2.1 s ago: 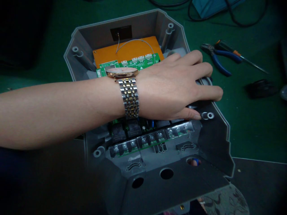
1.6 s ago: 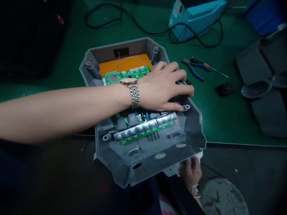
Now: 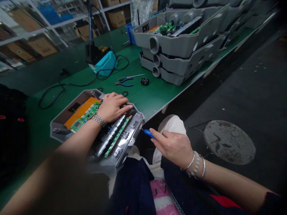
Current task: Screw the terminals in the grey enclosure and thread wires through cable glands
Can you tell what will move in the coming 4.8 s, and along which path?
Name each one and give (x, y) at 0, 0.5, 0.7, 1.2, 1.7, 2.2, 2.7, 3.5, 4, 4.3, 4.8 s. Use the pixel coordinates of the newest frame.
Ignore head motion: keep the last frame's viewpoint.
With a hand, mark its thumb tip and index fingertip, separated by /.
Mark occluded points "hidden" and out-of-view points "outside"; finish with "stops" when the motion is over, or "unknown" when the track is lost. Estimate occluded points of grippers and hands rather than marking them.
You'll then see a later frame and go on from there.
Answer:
blue deburring tool: (155, 137) (158, 130) (155, 138) (155, 138) (155, 138) (156, 138) (156, 137) (157, 133) (157, 136) (158, 128) (158, 131)
right hand: (153, 139)/(151, 129) (155, 133)/(153, 127) (153, 139)/(150, 133) (153, 139)/(152, 135) (153, 139)/(152, 135) (153, 139)/(152, 134) (153, 139)/(152, 134) (157, 132)/(157, 134) (154, 138)/(153, 134) (159, 133)/(154, 126) (160, 136)/(155, 129)

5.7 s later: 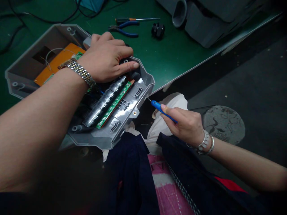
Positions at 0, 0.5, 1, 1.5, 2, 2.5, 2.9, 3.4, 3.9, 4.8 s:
blue deburring tool: (164, 111) (171, 103) (170, 101) (170, 100) (169, 100) (170, 99) (171, 97) (170, 110) (166, 111) (164, 114)
right hand: (165, 116)/(162, 108) (170, 108)/(164, 102) (171, 108)/(166, 99) (170, 107)/(165, 99) (169, 108)/(165, 100) (169, 106)/(166, 98) (172, 106)/(166, 98) (167, 115)/(165, 106) (167, 110)/(165, 110) (163, 116)/(160, 110)

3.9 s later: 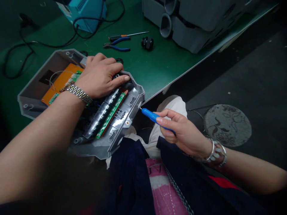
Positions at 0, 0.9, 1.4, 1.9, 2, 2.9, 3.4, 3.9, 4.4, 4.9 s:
blue deburring tool: (157, 119) (157, 121) (160, 112) (164, 113) (160, 118) (157, 120) (157, 123) (157, 125) (156, 125) (156, 127)
right hand: (157, 119)/(157, 118) (156, 124)/(154, 118) (160, 113)/(159, 111) (160, 119)/(160, 114) (158, 124)/(157, 120) (156, 124)/(156, 121) (156, 126)/(156, 123) (155, 128)/(156, 124) stops

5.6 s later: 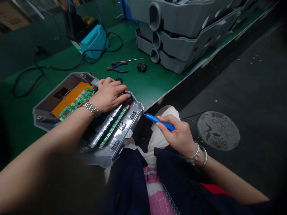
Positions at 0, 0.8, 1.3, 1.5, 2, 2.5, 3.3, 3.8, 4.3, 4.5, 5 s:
grey enclosure with circuit boards: (91, 117) (91, 116) (92, 116) (91, 116) (92, 116) (105, 108) (122, 100) (120, 102) (118, 104) (116, 105) (114, 106)
blue deburring tool: (159, 122) (154, 131) (154, 131) (157, 125) (156, 128) (161, 130) (157, 124) stops
right hand: (158, 126)/(158, 122) (153, 133)/(153, 132) (153, 133)/(154, 131) (156, 125)/(156, 122) (155, 130)/(156, 129) (165, 129)/(160, 131) (158, 128)/(152, 120) (157, 128)/(151, 120) (158, 130)/(151, 119) stops

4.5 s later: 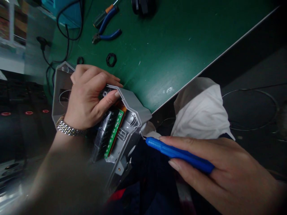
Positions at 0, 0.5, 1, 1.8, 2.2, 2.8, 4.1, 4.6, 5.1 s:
grey enclosure with circuit boards: (97, 118) (95, 120) (94, 120) (91, 124) (90, 124) (89, 125) (102, 119) (99, 124) (96, 130)
blue deburring tool: (178, 155) (175, 150) (179, 148) (181, 158) (184, 145) (182, 149) hidden hidden (187, 172)
left hand: (120, 94)/(121, 88) (120, 93)/(120, 87) (121, 94)/(120, 88) (121, 95)/(121, 87) (121, 95)/(121, 87) (123, 95)/(122, 88) (115, 104)/(128, 97) unknown
right hand: (172, 161)/(158, 140) (175, 159)/(161, 138) (175, 152)/(159, 134) (178, 158)/(160, 140) (177, 151)/(164, 135) (175, 155)/(163, 139) unknown

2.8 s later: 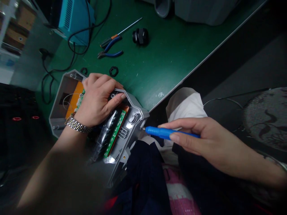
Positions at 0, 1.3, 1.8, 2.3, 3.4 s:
grey enclosure with circuit boards: (96, 121) (103, 121) (100, 125) (98, 130) (88, 125)
blue deburring tool: (172, 134) hidden hidden (177, 151) (168, 136)
left hand: (127, 96)/(124, 92) (119, 104)/(128, 100) unknown

